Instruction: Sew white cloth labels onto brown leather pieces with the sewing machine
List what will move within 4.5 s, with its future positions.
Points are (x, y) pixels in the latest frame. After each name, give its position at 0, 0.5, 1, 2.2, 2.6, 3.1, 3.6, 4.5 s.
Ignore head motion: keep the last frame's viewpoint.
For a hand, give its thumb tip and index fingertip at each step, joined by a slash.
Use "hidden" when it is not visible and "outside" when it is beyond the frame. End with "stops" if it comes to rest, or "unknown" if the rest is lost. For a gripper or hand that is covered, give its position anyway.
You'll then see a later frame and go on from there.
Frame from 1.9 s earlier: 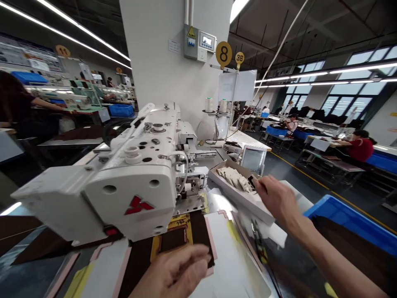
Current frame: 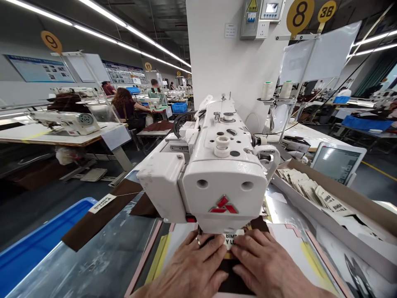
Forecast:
brown leather piece: (231, 271) (228, 266) (241, 263) (228, 265) (229, 266) (228, 267) (222, 267) (222, 267)
left hand: (221, 278)/(230, 249) (215, 277)/(234, 249) (217, 280)/(231, 247) (213, 280)/(228, 244) (222, 278)/(230, 249) (223, 280)/(221, 262) (198, 282)/(214, 251) (201, 284)/(216, 253)
right hand: (237, 261)/(231, 252) (231, 272)/(225, 244) (251, 233)/(244, 237) (235, 250)/(227, 244) (234, 255)/(225, 246) (235, 256)/(224, 247) (236, 258)/(228, 254) (234, 257)/(224, 252)

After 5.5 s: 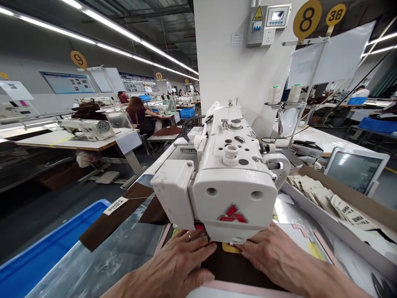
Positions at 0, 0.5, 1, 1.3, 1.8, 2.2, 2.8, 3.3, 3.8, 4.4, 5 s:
white cloth label with black lettering: hidden hidden (234, 242) (221, 249) (228, 246) (228, 248) (230, 249) (227, 248) (223, 250) stops
brown leather piece: (228, 265) (229, 262) (236, 268) (221, 278) (227, 275) (228, 276) (227, 276) (227, 276) (233, 274) stops
left hand: (209, 276)/(221, 249) (206, 275)/(216, 250) outside/(225, 260) (204, 284)/(210, 261) (212, 282)/(230, 257) (219, 292)/(234, 255) (224, 295)/(235, 265) (217, 287)/(234, 257) (215, 289)/(233, 256) (216, 287)/(234, 260) (210, 276)/(231, 251)
right hand: (246, 249)/(243, 257) (246, 249)/(244, 253) (253, 263)/(242, 247) (236, 285)/(229, 259) (227, 287)/(227, 259) (235, 280)/(231, 265) (228, 287)/(231, 256) (233, 292)/(231, 258) (285, 280)/(273, 253) (289, 268)/(278, 244) (291, 265)/(278, 241)

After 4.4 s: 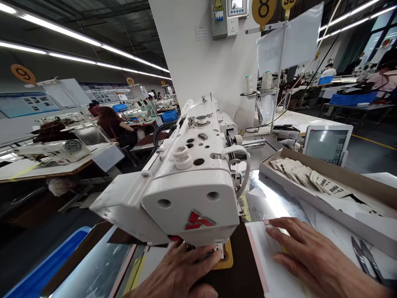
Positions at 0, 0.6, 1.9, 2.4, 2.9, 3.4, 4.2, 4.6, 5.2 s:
white cloth label with black lettering: (212, 252) (213, 250) (218, 246) (227, 246) (225, 271) outside outside outside outside
brown leather piece: (230, 273) (230, 273) (220, 272) (231, 273) (227, 290) outside outside outside outside
left hand: (209, 294)/(224, 261) (206, 282)/(222, 251) (187, 297)/(196, 262) (202, 291)/(210, 280) outside outside outside outside outside
right hand: (278, 254)/(265, 233) (279, 251)/(265, 230) (273, 289)/(261, 270) (263, 288)/(253, 268) outside outside outside outside outside

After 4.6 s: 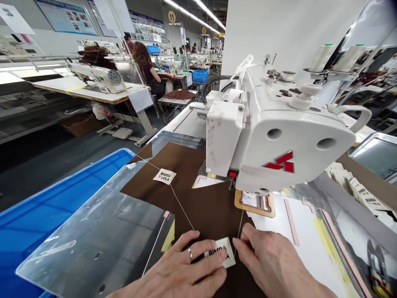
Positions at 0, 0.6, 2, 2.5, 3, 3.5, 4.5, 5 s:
brown leather piece: (214, 232) (222, 234) (220, 234) (219, 233) (220, 233) (221, 234) (206, 259) (203, 256)
left hand: (215, 291)/(228, 279) (219, 241)/(219, 245) (217, 246)/(223, 239) (217, 246)/(224, 239) (217, 246)/(224, 239) (217, 246)/(225, 238) (171, 266)/(173, 247) (181, 266)/(185, 250)
right hand: (241, 237)/(249, 252) (248, 252)/(248, 260) (239, 240)/(244, 252) (239, 239)/(244, 252) (239, 237)/(244, 249) (244, 246)/(247, 259) (217, 232)/(212, 220) (216, 229)/(215, 240)

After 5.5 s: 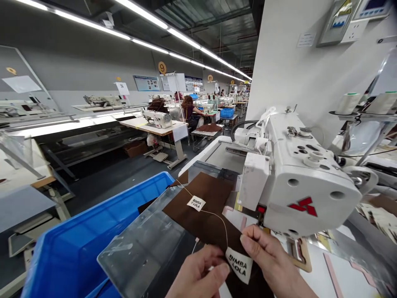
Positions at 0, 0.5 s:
left hand: (233, 262)/(232, 264) (237, 263)/(230, 281)

